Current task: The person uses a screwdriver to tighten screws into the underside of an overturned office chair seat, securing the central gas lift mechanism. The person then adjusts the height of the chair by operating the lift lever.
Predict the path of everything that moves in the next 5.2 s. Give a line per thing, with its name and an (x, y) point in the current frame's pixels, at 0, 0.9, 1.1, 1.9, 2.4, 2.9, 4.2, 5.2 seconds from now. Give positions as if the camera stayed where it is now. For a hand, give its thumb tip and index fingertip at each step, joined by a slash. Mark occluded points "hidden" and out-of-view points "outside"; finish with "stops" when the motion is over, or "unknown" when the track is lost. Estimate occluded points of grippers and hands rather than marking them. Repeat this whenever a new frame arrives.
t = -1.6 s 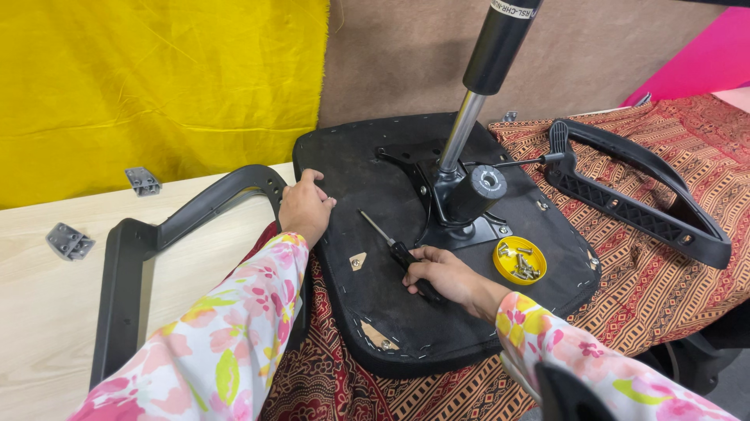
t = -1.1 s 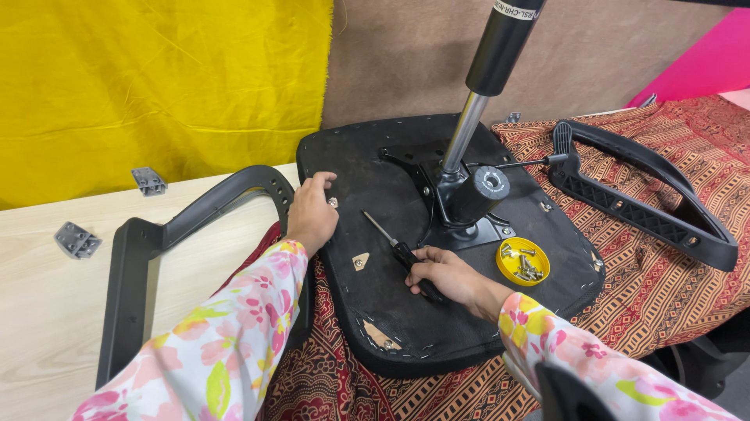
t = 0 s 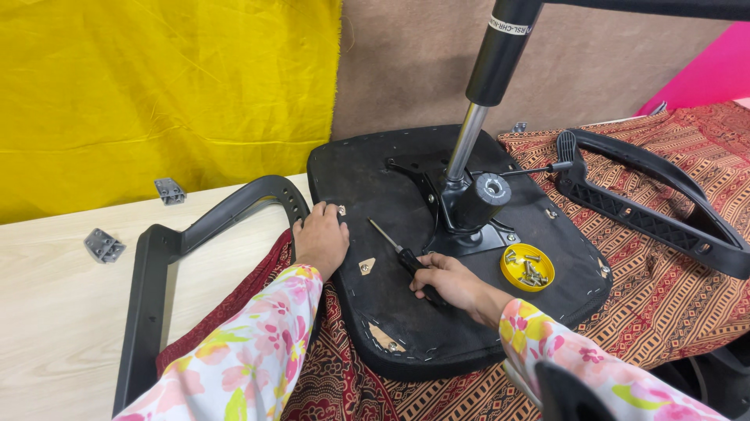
black-handled screwdriver: (405, 257) (408, 263) (428, 259) (582, 256) (551, 261) (572, 225) (535, 131) (501, 143)
left hand: (345, 226)/(334, 207) (350, 240)/(339, 212) (374, 239)/(369, 206) (520, 260)/(519, 246) (515, 265)/(506, 256) (542, 240)/(532, 240) (507, 227)/(513, 191) (504, 214)/(515, 187)
right hand: (417, 277)/(412, 268) (416, 287)/(412, 274) (421, 288)/(424, 280) (550, 273)/(556, 275) (539, 285)/(545, 288) (543, 238)/(551, 247) (521, 165)/(535, 160) (504, 170)/(518, 162)

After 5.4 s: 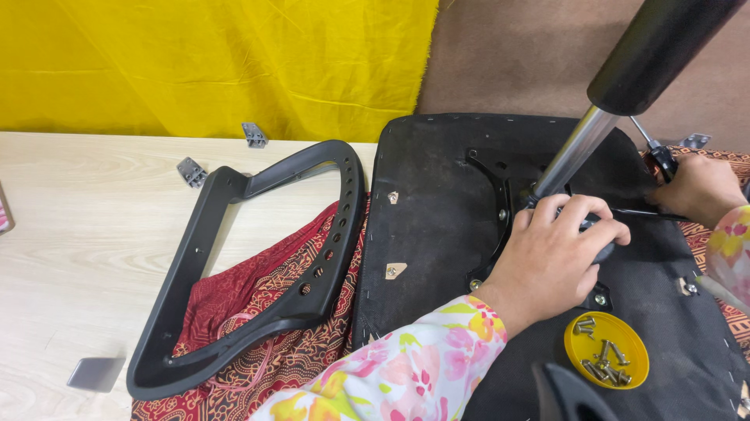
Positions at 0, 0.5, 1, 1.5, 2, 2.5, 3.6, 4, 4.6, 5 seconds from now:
black-handled screwdriver: (660, 157) (640, 167) (683, 144) (725, 175) (722, 181) (723, 180) outside (739, 192) (729, 191) (717, 179)
right hand: (650, 199)/(681, 194) (651, 197)/(675, 191) (675, 160)/(706, 170) (749, 167)/outside (742, 173)/outside (745, 172)/outside outside outside outside (740, 161)/outside

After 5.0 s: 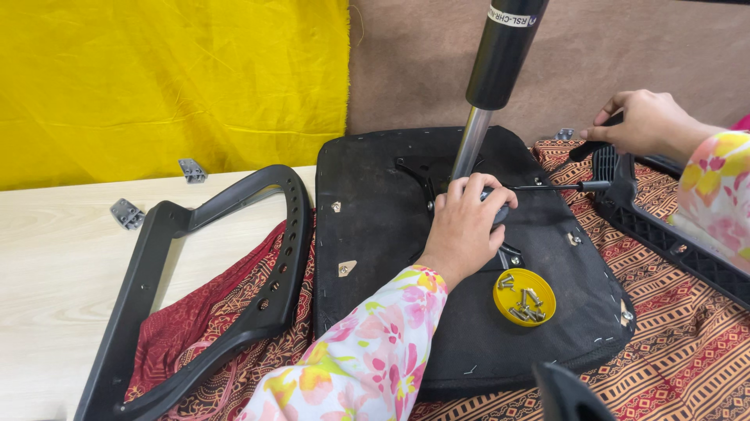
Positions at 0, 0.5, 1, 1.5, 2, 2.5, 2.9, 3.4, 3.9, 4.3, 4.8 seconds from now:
black-handled screwdriver: (580, 152) (577, 148) (575, 147) (571, 147) (560, 145) (554, 144) (552, 146) (560, 144) (565, 146) (562, 146) (556, 143)
left hand: (500, 231)/(511, 205) (497, 229)/(509, 206) (503, 216)/(502, 211) (499, 211)/(495, 206) stops
right hand: (590, 137)/(607, 128) (591, 110)/(609, 125) (593, 112)/(607, 115) (599, 112)/(600, 118) (579, 108)/(573, 109) (563, 118)/(557, 109) (556, 117)/(563, 109) (573, 105)/(586, 111) (581, 106)/(576, 103) (577, 106)/(571, 103) (571, 102)/(561, 100)

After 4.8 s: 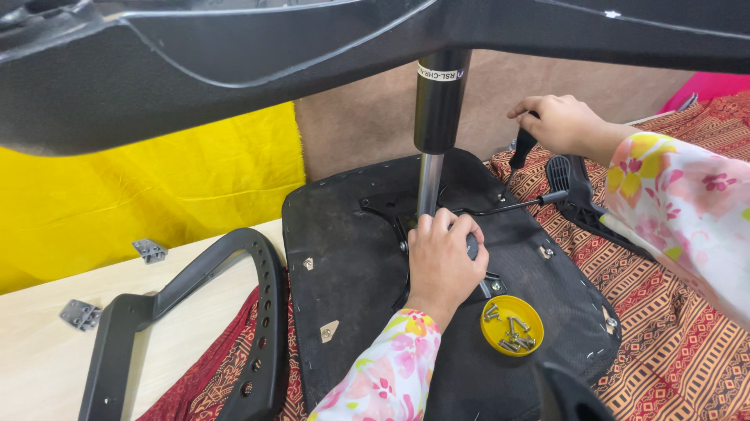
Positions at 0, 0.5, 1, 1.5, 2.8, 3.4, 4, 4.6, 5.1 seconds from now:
right hand: (524, 121)/(515, 118) (525, 129)/(526, 126) (529, 127)/(526, 123) (517, 132)/(524, 127) (527, 128)/(526, 131) (525, 136)/(519, 131) (528, 141)/(526, 123) (529, 125)/(524, 121) (524, 121)/(520, 123)

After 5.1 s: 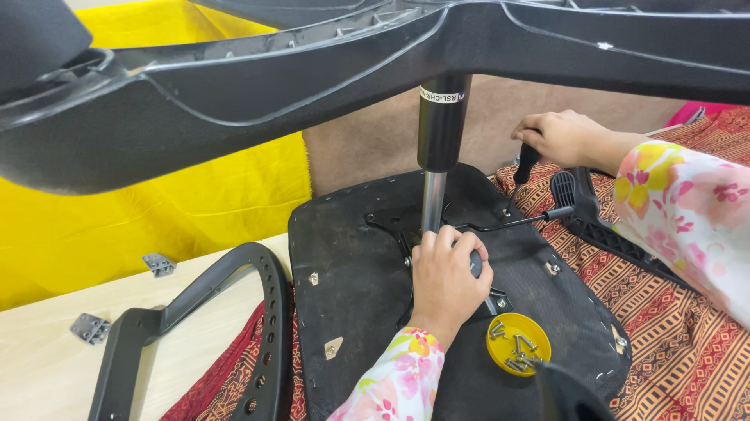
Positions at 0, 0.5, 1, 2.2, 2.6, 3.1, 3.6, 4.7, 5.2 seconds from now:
right hand: (527, 135)/(523, 137) (523, 141)/(522, 125) (531, 138)/(530, 122) (525, 140)/(519, 132) (518, 143)/(518, 136) (534, 152)/(532, 149) (530, 153)/(542, 148) (534, 147)/(540, 142) (537, 144)/(538, 144)

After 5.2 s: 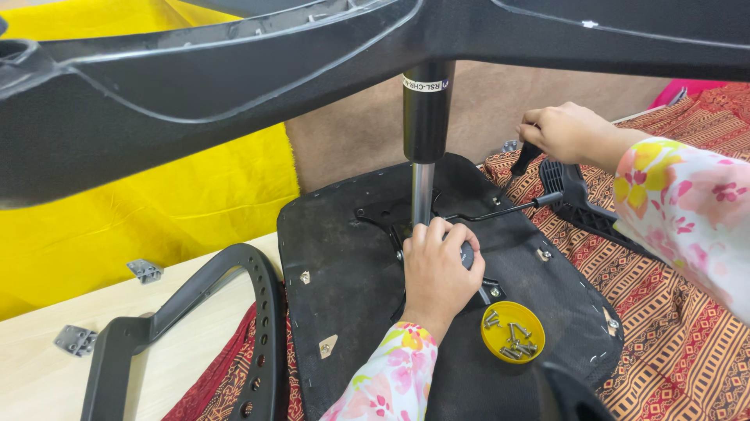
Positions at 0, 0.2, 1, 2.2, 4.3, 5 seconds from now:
right hand: (524, 132)/(525, 132) (525, 133)/(520, 119) (526, 127)/(524, 126) (518, 140)/(519, 129) (506, 139)/(495, 117) (516, 124)/(515, 122)

